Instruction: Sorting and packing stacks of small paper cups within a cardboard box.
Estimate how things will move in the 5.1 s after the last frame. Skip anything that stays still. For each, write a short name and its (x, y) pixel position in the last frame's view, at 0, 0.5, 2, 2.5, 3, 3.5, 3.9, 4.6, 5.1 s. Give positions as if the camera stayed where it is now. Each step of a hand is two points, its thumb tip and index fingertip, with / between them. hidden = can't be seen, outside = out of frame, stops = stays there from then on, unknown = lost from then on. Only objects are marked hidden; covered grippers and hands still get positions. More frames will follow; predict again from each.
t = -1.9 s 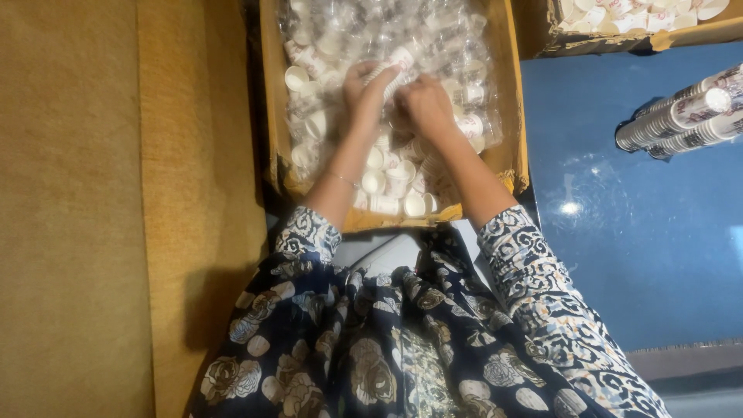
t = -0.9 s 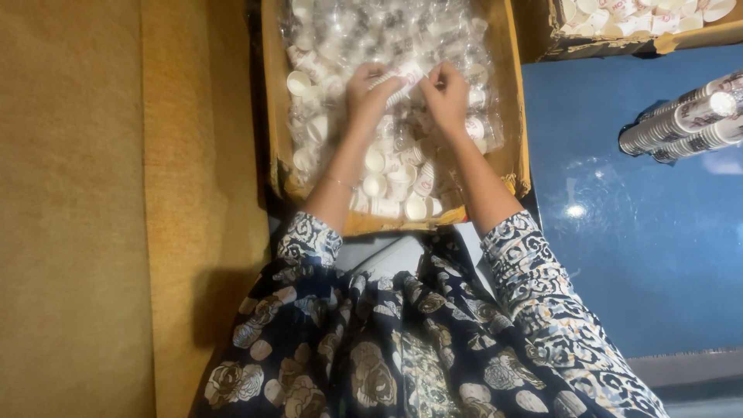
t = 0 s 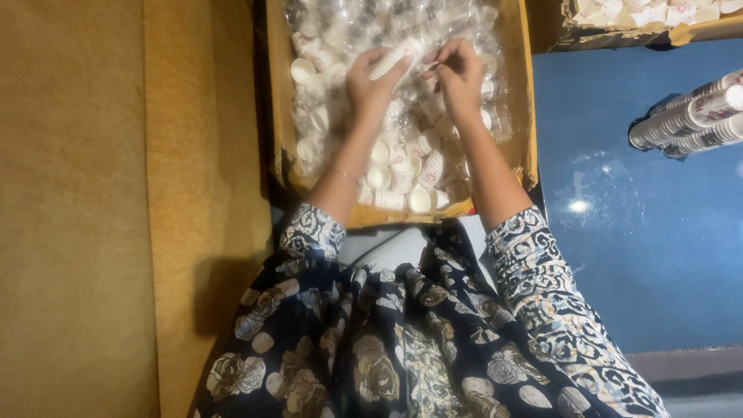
stack of white paper cups: (395, 62) (400, 60) (396, 27) (403, 26) (412, 40) (407, 42) (409, 41) (414, 49) (400, 37)
left hand: (406, 61)/(390, 51) (412, 61)/(397, 51) (406, 33)/(388, 17) (414, 34)/(396, 18) (421, 48)/(408, 29) (418, 49)/(404, 32) (420, 49)/(407, 31) (426, 47)/(418, 36) (409, 28)/(399, 18)
right hand: (444, 71)/(439, 60) (435, 94)/(433, 85) (419, 83)/(414, 54) (438, 58)/(438, 64) (429, 82)/(432, 81) (435, 84)/(434, 75) (424, 74)/(440, 71) (448, 39)/(442, 2) (445, 113)/(436, 100)

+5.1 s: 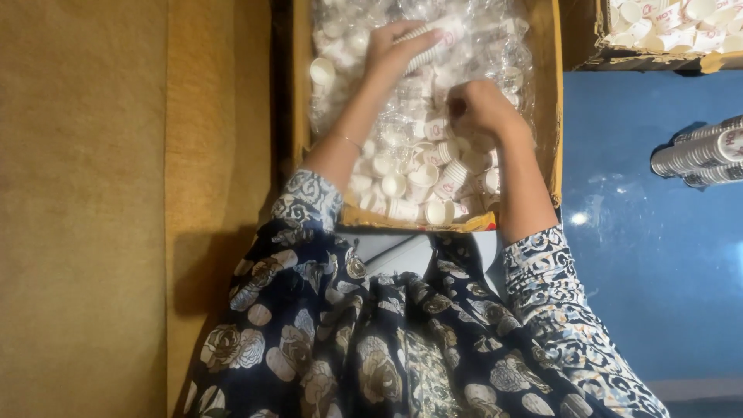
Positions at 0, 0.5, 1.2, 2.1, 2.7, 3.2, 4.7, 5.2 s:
stack of white paper cups: (427, 44) (431, 50) (443, 62) (432, 44) (437, 53) (443, 68) (440, 55) (443, 65)
left hand: (438, 36)/(427, 24) (440, 41)/(432, 31) (447, 57)/(439, 44) (435, 25)/(437, 34) (441, 33)/(441, 44) (451, 50)/(448, 61) (448, 42)/(442, 51) (455, 52)/(447, 62)
right hand: (462, 124)/(454, 110) (440, 116)/(440, 110) (484, 52)/(485, 53) (442, 100)/(440, 92) (441, 95)/(444, 86) (463, 67)/(472, 74) (440, 103)/(438, 97) (439, 96)/(445, 88)

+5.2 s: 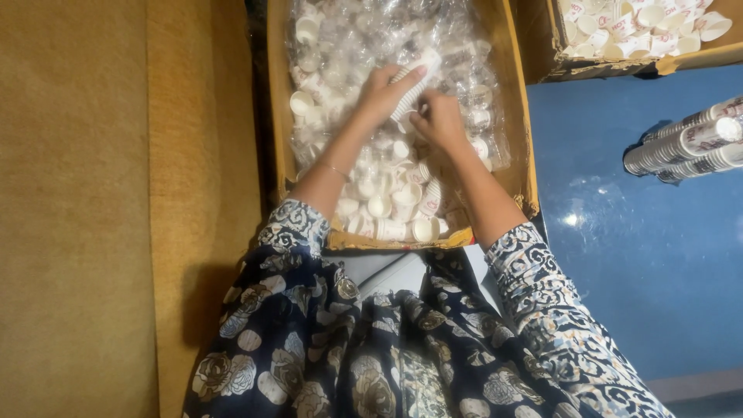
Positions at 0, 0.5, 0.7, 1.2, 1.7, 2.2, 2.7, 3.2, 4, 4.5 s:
stack of white paper cups: (413, 85) (415, 100) (420, 97) (402, 82) (408, 86) (412, 88) stops
left hand: (422, 72)/(417, 82) (424, 90)/(416, 100) (423, 88)/(416, 97) (411, 69)/(392, 67) (418, 72)/(398, 71) (421, 75)/(405, 74) (419, 74)/(404, 77) (421, 75)/(412, 89) (422, 76)/(406, 77) (421, 79)/(417, 92)
right hand: (415, 113)/(419, 105) (450, 84)/(455, 83) (452, 86)/(456, 80) (440, 104)/(437, 97) (418, 114)/(433, 110) (428, 131)/(439, 126) (433, 114)/(439, 115) (427, 104)/(439, 112) (423, 117)/(437, 109) (422, 113)/(438, 105)

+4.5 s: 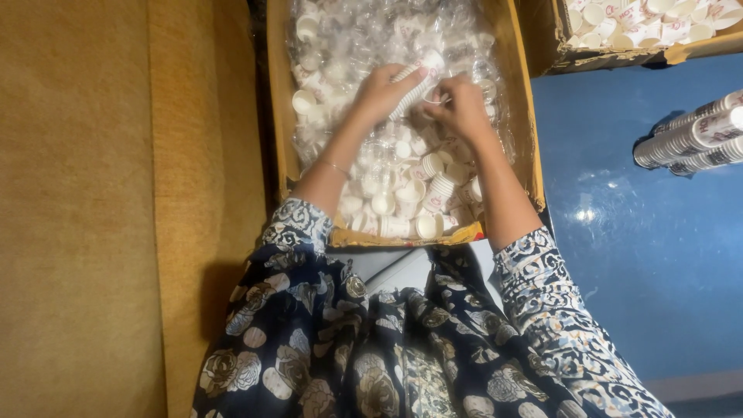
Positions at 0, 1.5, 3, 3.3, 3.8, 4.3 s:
stack of white paper cups: (416, 85) (417, 71) (417, 87) (418, 90) (424, 104) (400, 65)
left hand: (423, 72)/(419, 87) (419, 57)/(418, 66) (423, 76)/(421, 82) (424, 80)/(423, 91) (434, 94)/(431, 87) (404, 45)/(406, 43)
right hand: (425, 107)/(440, 99) (426, 124)/(430, 118) (445, 80)/(461, 64) (457, 56)/(473, 36) (468, 51)/(442, 59) (410, 117)/(431, 114)

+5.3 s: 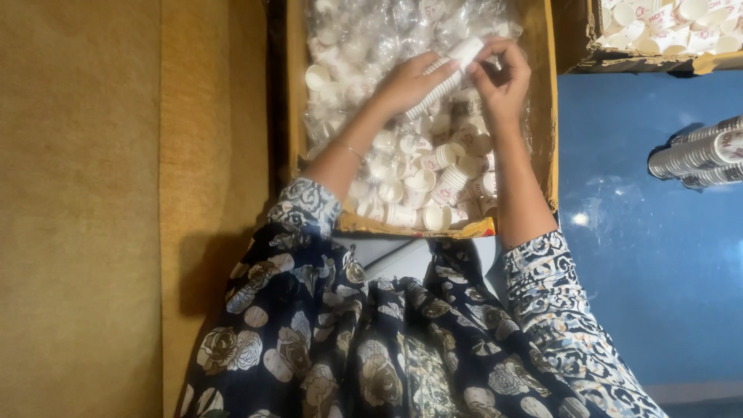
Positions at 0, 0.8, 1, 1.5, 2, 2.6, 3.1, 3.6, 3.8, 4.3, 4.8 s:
stack of white paper cups: (443, 79) (435, 68) (435, 66) (435, 69) (436, 86) (437, 68) (437, 95) (435, 65) (437, 67) (436, 70) (438, 77)
left hand: (455, 65)/(447, 60) (445, 50)/(440, 54) (444, 49)/(437, 52) (444, 52)/(435, 58) (448, 70)/(442, 75) (444, 51)/(436, 71) (451, 87)/(441, 72) (444, 53)/(437, 54) (443, 51)/(438, 50) (445, 59)/(440, 57) (441, 64)/(433, 54)
right hand: (474, 61)/(484, 58) (427, 123)/(427, 114) (440, 86)/(446, 87) (466, 68)/(471, 62) (456, 85)/(457, 66) (463, 71)/(464, 60) (475, 58)/(463, 60) (481, 71)/(471, 57) (430, 126)/(428, 114) (424, 132)/(420, 119) (451, 79)/(464, 54)

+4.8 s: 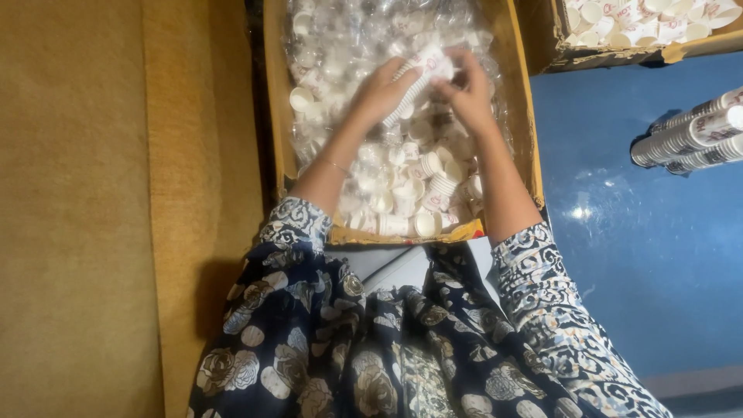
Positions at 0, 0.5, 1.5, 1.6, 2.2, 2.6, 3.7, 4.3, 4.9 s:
small white paper cup: hidden hidden hidden hidden (456, 55) (467, 45) hidden hidden hidden
left hand: (417, 72)/(409, 63) (425, 76)/(418, 68) (421, 61)/(417, 62) (420, 62)/(414, 60) (418, 61)/(413, 57) (425, 73)/(415, 76) (423, 71)/(412, 84) stops
right hand: (428, 85)/(438, 60) (442, 68)/(445, 43) (417, 116)/(420, 104) (421, 123)/(427, 94) (444, 67)/(464, 41) (460, 51)/(487, 29) (414, 116)/(422, 111) (420, 115)/(422, 115) (420, 102)/(420, 93)

